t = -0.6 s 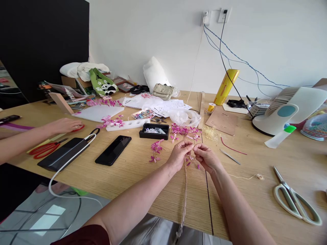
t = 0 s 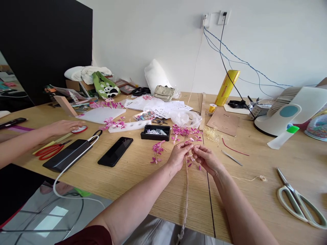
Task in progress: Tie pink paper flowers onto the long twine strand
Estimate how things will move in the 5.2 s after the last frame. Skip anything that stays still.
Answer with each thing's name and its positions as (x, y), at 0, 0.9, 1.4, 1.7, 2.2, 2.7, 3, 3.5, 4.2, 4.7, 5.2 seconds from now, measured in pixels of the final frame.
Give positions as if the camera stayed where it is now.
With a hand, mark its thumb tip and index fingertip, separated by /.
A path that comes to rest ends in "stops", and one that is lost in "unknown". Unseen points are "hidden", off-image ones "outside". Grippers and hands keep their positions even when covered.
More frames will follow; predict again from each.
pink paper flower: (194, 145) (196, 144) (196, 144) (196, 145) (197, 145) (198, 144) (200, 145) (201, 141) (202, 141) stops
left hand: (194, 145)/(193, 145) (195, 146)/(194, 145) (193, 145)/(194, 144) (194, 146)/(193, 145) (195, 146)/(196, 145) (193, 145)/(192, 145) (193, 145)/(189, 145) (191, 143)/(190, 144) (191, 143)/(189, 146) (187, 140)/(185, 143) (187, 140)/(184, 144)
right hand: (194, 149)/(194, 150) (195, 150)/(198, 151) (196, 149)/(196, 151) (196, 149)/(198, 151) (196, 150)/(198, 151) (197, 149)/(199, 150) (197, 149)/(201, 150) (200, 146)/(198, 147) (201, 146)/(205, 149) (200, 146)/(199, 147) (200, 148)/(204, 150)

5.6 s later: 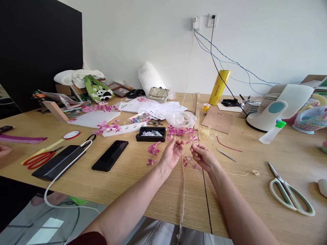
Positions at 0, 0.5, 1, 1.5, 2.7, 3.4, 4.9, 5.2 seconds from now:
pink paper flower: (194, 141) (191, 143) (189, 143) (189, 142) (188, 159) (190, 143) stops
left hand: (178, 137)/(178, 140) (189, 145)/(190, 143) (189, 145)/(191, 145) (188, 145)/(190, 145) (183, 141)/(184, 139) (190, 145)/(191, 146) stops
right hand: (193, 146)/(196, 148) (193, 145)/(193, 147) (189, 147)/(189, 150) (192, 144)/(192, 140) (190, 151)/(190, 154) (192, 146)/(190, 146) stops

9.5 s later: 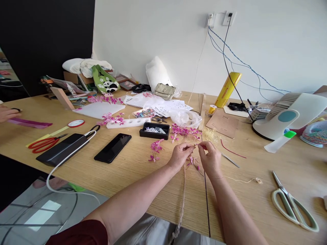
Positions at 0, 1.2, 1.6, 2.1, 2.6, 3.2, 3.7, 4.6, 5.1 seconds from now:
right hand: (200, 145)/(199, 147) (202, 145)/(200, 146) (200, 145)/(198, 146) (198, 146)/(195, 147) (200, 145)/(198, 147) (200, 146)/(198, 147) (208, 144)/(206, 145) (195, 147)/(195, 146) (199, 145)/(199, 147)

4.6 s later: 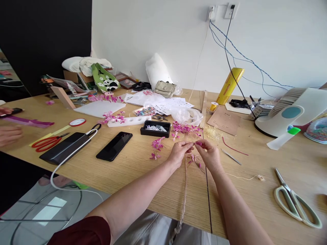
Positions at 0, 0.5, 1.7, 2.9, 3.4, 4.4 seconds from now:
pink paper flower: (196, 144) (196, 145) (194, 144) (192, 143) (198, 146) (215, 141)
right hand: (196, 144)/(196, 144) (201, 143)/(200, 144) (196, 145)/(196, 147) (196, 147)/(196, 149) (200, 144)/(198, 144) (211, 139)/(213, 143)

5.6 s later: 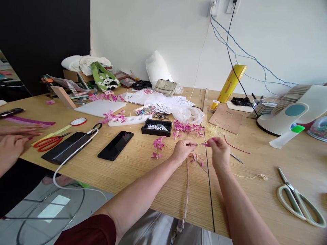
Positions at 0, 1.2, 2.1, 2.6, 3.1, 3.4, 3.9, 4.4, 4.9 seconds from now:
pink paper flower: (208, 144) (197, 143) (200, 146) (203, 143) (210, 139) (204, 141) (212, 141) (210, 139) (203, 146)
left hand: (197, 146)/(198, 145) (198, 144)/(198, 142) (199, 147)/(199, 144) (193, 138)/(199, 144) (197, 144)/(196, 151) (198, 143)/(195, 147) (197, 145)/(194, 147) (191, 137)/(189, 141) (202, 151)/(203, 150)
right hand: (213, 139)/(214, 141) (197, 145)/(198, 143) (201, 144)/(202, 143) (204, 141)/(205, 141) (208, 141)/(209, 140) (205, 143)/(205, 142) (210, 140)/(213, 141) (206, 142)/(210, 142) (202, 144)/(205, 144)

